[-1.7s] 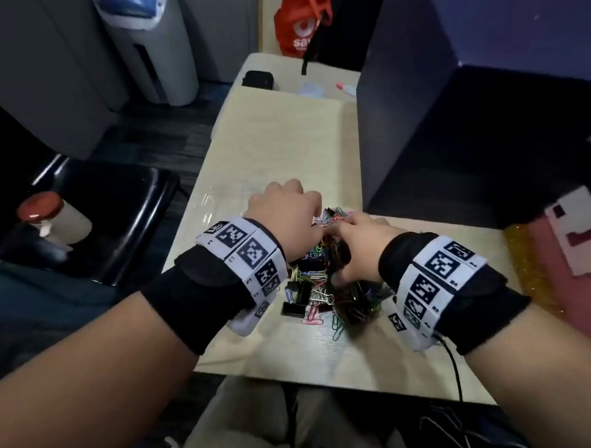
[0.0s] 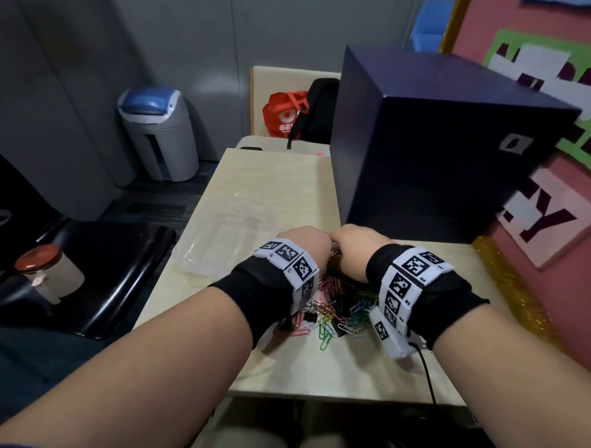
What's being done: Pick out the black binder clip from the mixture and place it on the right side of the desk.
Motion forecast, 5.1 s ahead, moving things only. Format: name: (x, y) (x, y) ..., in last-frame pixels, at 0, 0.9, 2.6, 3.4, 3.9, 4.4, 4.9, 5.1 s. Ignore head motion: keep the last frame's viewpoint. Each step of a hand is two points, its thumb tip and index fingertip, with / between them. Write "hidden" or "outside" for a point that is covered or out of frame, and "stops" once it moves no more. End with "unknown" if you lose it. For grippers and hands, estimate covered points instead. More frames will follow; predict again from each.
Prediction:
small bunch of coloured paper clips: hidden hidden hidden hidden hidden (239, 217) (250, 245) (250, 245)
small bunch of coloured paper clips: hidden hidden hidden hidden (329, 238) (273, 216) hidden hidden
left hand: (310, 256)/(310, 257) (294, 220)/(290, 212) (263, 251)/(266, 252) unknown
right hand: (341, 258)/(329, 247) (323, 242)/(326, 240) (333, 257)/(326, 239) (339, 264)/(337, 254) (340, 233)/(337, 232) (276, 215)/(275, 210) (289, 237)/(288, 229) (325, 272)/(328, 258)

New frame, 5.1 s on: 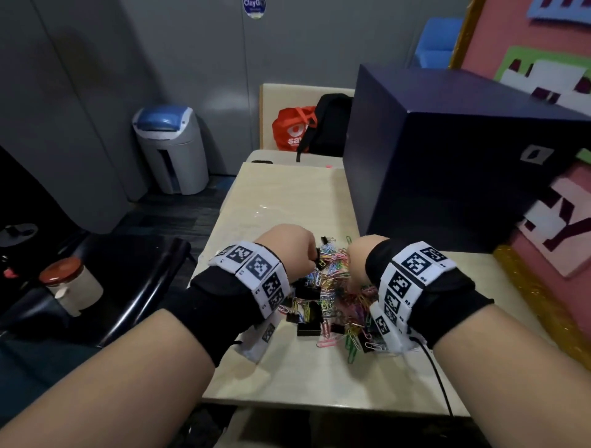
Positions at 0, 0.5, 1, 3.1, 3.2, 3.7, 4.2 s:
left hand: (314, 258)/(315, 254) (347, 314)/(337, 290) (335, 270)/(331, 281) unknown
right hand: (350, 283)/(351, 269) (376, 313)/(375, 280) (379, 278)/(378, 270) (372, 252)/(366, 249) (365, 263)/(363, 254) (351, 269)/(347, 258) (345, 245)/(346, 239)

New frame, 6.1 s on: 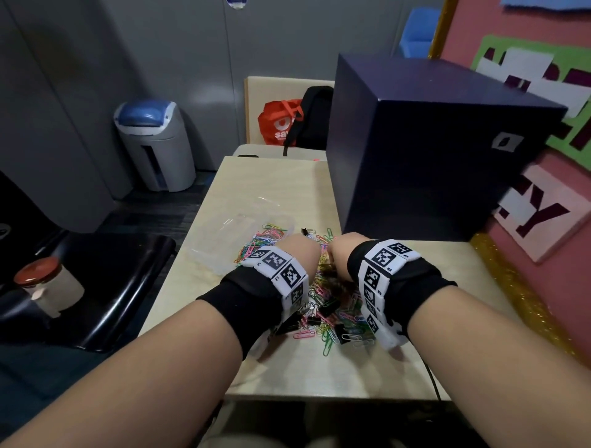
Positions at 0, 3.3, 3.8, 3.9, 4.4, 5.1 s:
right hand: (341, 268)/(343, 266) (405, 254)/(407, 244) (382, 275)/(386, 270) (382, 273)/(389, 270) (391, 266)/(393, 265) (371, 296)/(381, 281)

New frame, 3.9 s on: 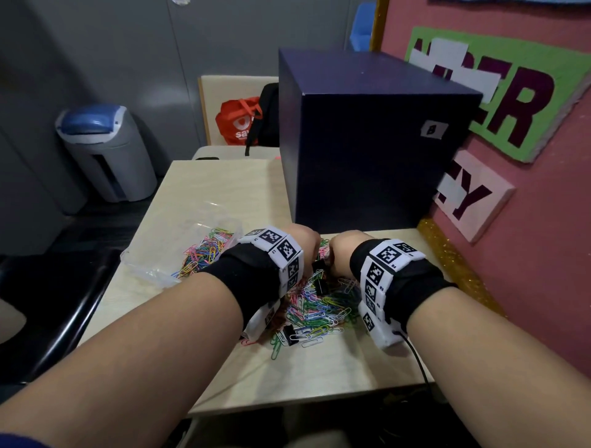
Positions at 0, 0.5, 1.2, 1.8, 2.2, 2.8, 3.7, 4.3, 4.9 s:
left hand: (310, 267)/(309, 253) (308, 273)/(313, 252) (300, 240)/(300, 229) (298, 232)/(307, 233) (288, 236)/(296, 232) (286, 237)/(295, 233) (298, 231)/(300, 222) (294, 229)/(297, 221) (306, 255)/(311, 243)
right hand: (332, 268)/(340, 263) (340, 260)/(343, 258) (320, 293)/(332, 275) (359, 242)/(359, 239) (323, 261)/(320, 254) (315, 256)/(320, 252) (308, 248)/(306, 237) (316, 245)/(319, 242) (378, 232)/(390, 236)

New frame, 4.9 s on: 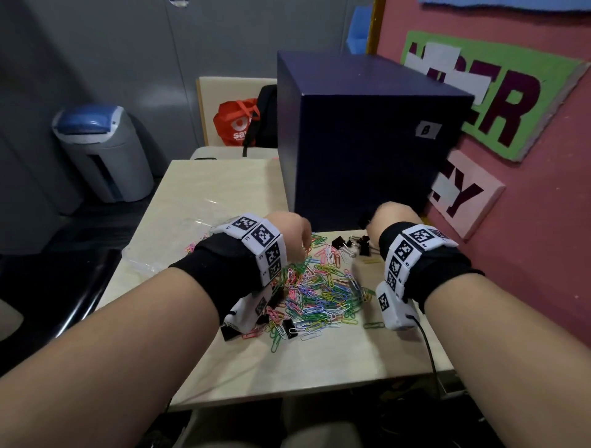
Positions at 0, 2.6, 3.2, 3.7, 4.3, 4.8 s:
small black binder clip: (290, 328) hidden (278, 291) (283, 293) (301, 289) (326, 258)
left hand: (304, 251)/(309, 240) (268, 299)/(281, 278) (276, 293)/(279, 277) (280, 307)/(284, 285) (295, 287)/(287, 277) (317, 258)/(316, 251)
right hand: (375, 229)/(386, 233) (289, 321)/(285, 310) (284, 271)/(309, 271) (302, 254)/(313, 255) (382, 248)/(388, 243) (356, 274)/(356, 269)

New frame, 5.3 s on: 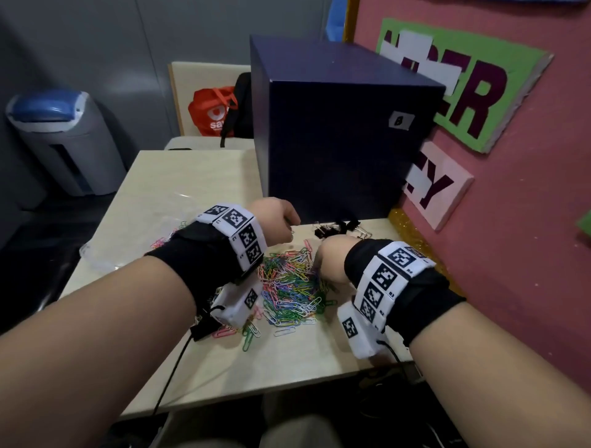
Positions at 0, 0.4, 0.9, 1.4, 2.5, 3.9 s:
black binder clip: hidden (208, 314) (208, 314) (209, 311) (299, 221) hidden
left hand: (289, 233)/(299, 220) (238, 264)/(239, 258) (201, 304)/(209, 284) (199, 286)/(212, 280) (292, 224)/(292, 212) (227, 275)/(234, 269)
right hand: (322, 259)/(320, 252) (297, 242)/(295, 235) (238, 278)/(245, 273) (222, 320)/(241, 301) (326, 238)/(333, 230) (276, 268)/(281, 261)

